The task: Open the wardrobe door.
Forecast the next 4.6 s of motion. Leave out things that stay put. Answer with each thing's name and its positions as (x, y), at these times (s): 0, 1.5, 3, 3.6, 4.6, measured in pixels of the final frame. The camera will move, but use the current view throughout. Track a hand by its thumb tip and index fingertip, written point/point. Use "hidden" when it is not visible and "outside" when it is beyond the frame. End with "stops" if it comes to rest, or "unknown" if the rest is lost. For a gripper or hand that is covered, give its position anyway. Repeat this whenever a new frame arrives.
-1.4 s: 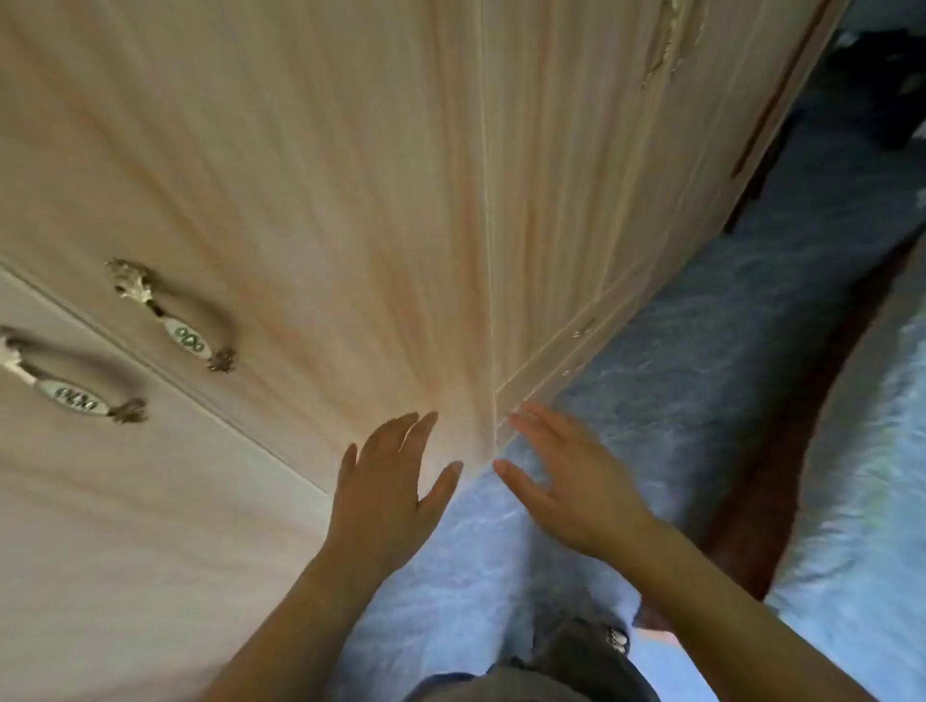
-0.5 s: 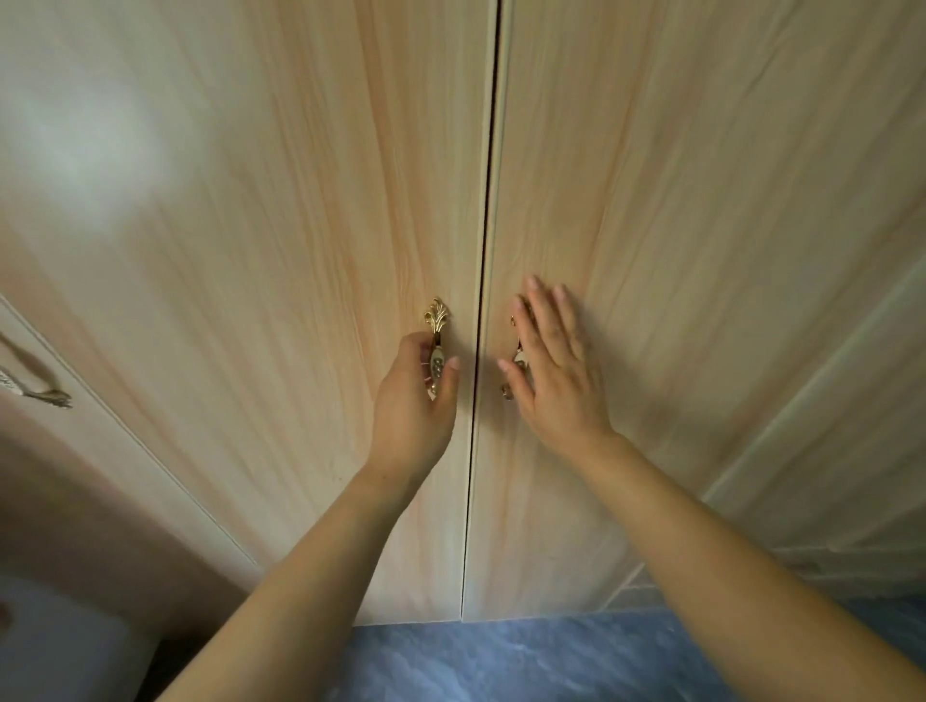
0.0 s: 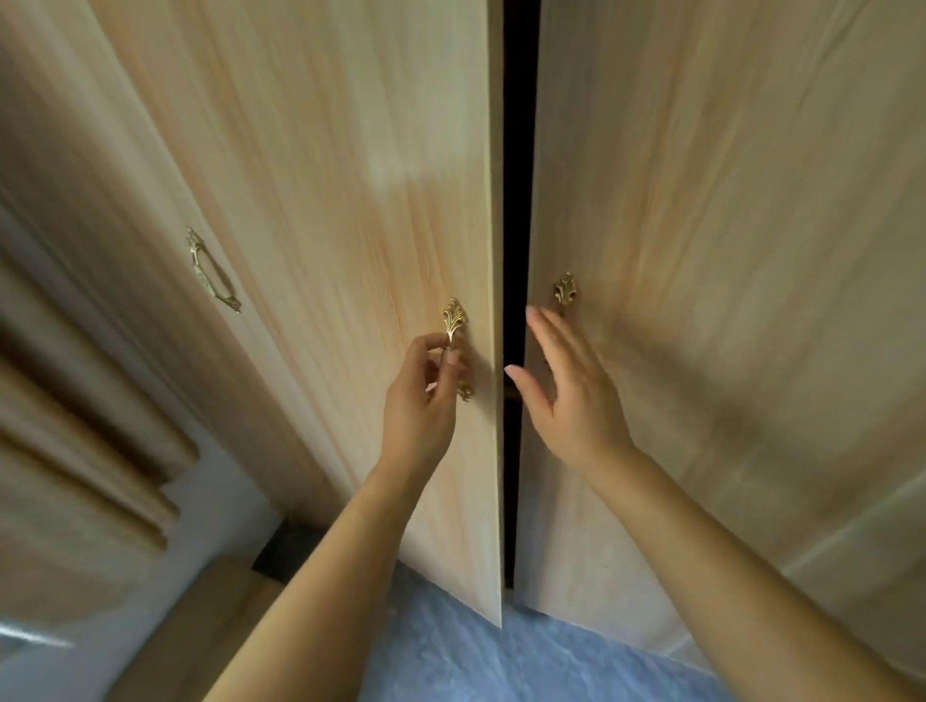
wooden wardrobe door: (347, 261) outside (44, 302) stops
wooden wardrobe door: (738, 304) (738, 304) (738, 304) (736, 281) outside
left hand: (454, 354)/(460, 347) outside (506, 369)/(500, 330) (513, 376)/(552, 356) outside
right hand: (512, 359)/(532, 304) outside (543, 340)/(582, 291) (561, 383)/(589, 328) unknown

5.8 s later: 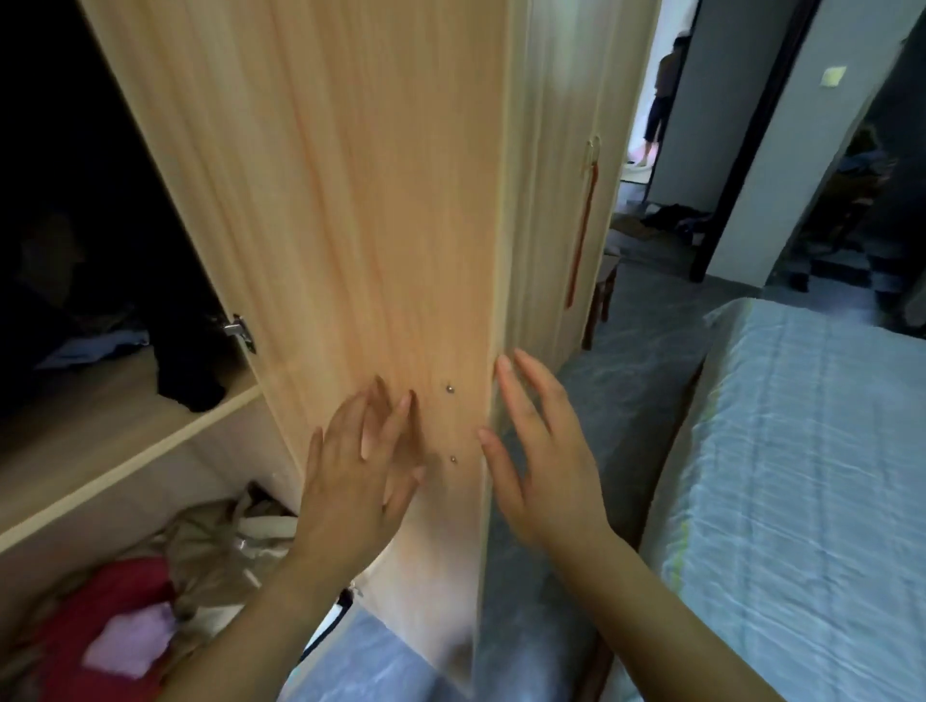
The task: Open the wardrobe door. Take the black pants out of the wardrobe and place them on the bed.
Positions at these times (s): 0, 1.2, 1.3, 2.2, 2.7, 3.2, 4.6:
left hand: (420, 465)/(401, 391) outside outside unknown
right hand: (484, 419)/(507, 352) outside outside outside unknown

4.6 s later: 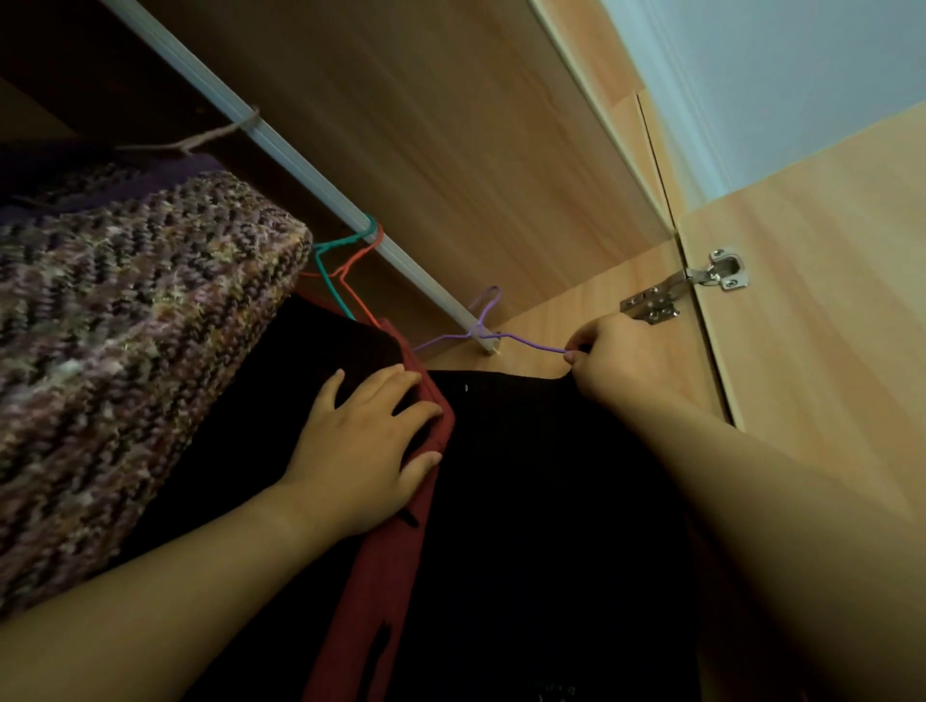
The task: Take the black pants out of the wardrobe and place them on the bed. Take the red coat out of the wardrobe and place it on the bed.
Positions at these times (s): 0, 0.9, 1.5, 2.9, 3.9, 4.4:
red coat with black dashes on a hanger: (376, 579) outside hidden hidden hidden hidden

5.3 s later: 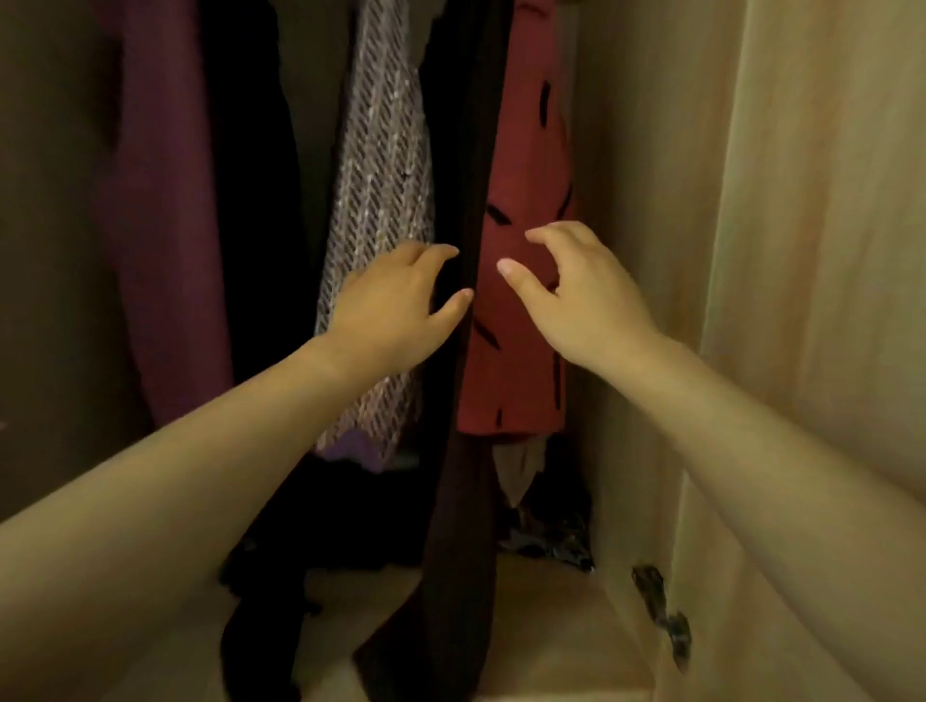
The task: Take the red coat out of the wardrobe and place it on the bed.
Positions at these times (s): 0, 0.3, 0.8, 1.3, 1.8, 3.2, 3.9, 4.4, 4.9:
red coat with black dashes on a hanger: (521, 246) (521, 246) (521, 246) (484, 91) (491, 93) (582, 231) (697, 569) hidden hidden
brown pants on a teal hanger: (456, 376) (456, 376) (477, 190) (456, 136) (460, 139) (481, 235) outside stops
left hand: (470, 288)/(451, 242) (474, 142)/(462, 97) outside (502, 5)/outside (495, 35)/(502, 27) (530, 133)/(519, 68) (662, 210)/(683, 215) unknown
right hand: (503, 256)/(527, 226) (491, 101)/(510, 48) (568, 92)/(580, 58) outside outside (657, 103)/(650, 89) outside unknown

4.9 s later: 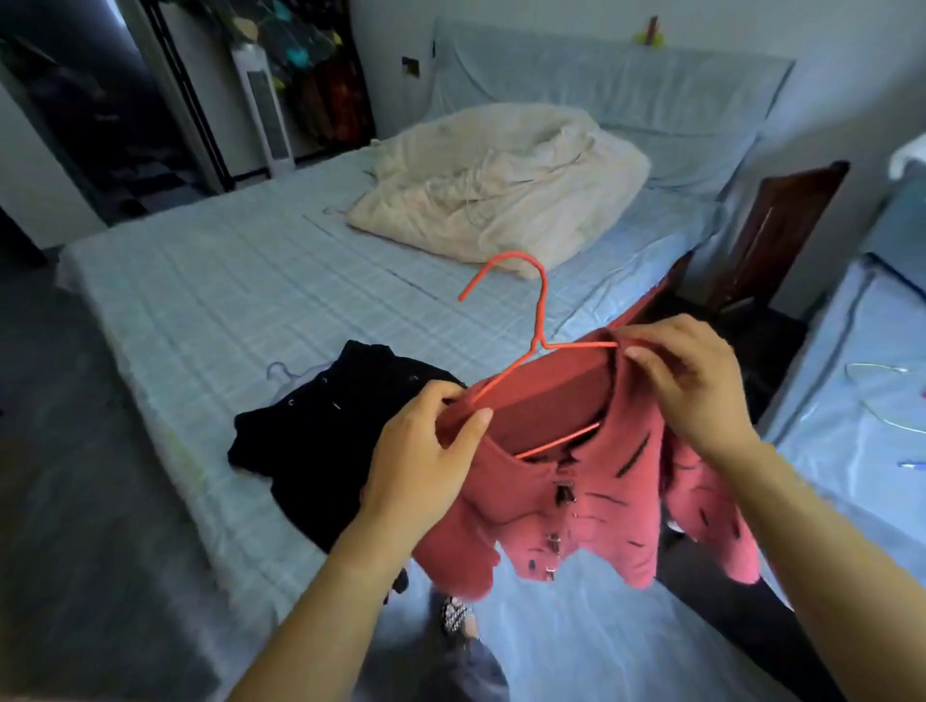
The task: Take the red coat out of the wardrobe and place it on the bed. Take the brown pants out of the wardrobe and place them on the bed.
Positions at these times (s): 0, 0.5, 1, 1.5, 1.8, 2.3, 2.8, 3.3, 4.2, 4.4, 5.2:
red coat with black dashes on a hanger: (572, 492) (578, 328) (502, 263) (481, 294) (485, 325) stops
left hand: (486, 415)/(473, 405) (526, 231)/(522, 230) (443, 199)/(441, 198) (429, 255)/(408, 259) (442, 268)/(416, 288) (432, 405)/(394, 439) outside unknown
right hand: (631, 341)/(622, 333) (625, 186)/(621, 183) (497, 164)/(492, 164) (449, 226)/(449, 235) (447, 261)/(440, 273) (413, 374)/(379, 382) outside unknown

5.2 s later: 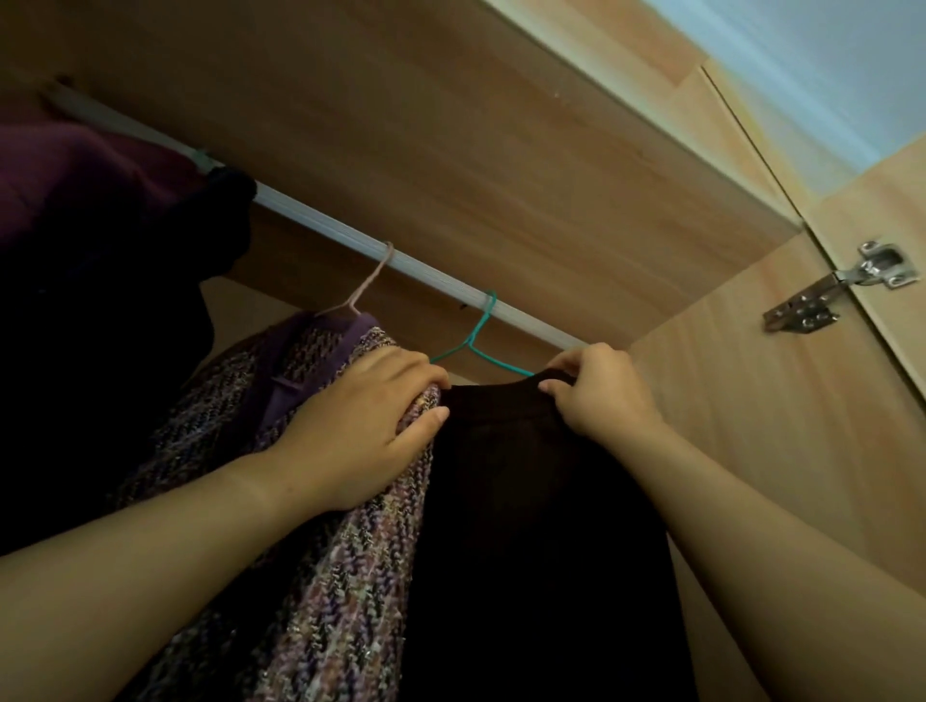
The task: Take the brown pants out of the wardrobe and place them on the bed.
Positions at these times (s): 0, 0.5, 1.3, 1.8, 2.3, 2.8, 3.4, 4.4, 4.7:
brown pants on a teal hanger: (535, 550) (557, 537) outside hidden hidden hidden hidden hidden hidden
purple-trimmed tweed jacket: (304, 536) (309, 525) outside outside hidden hidden hidden hidden hidden
left hand: (451, 404)/(458, 382) (444, 424)/(456, 383) outside/(610, 630) unknown
right hand: (544, 377)/(544, 370) (611, 359)/(605, 354) outside unknown

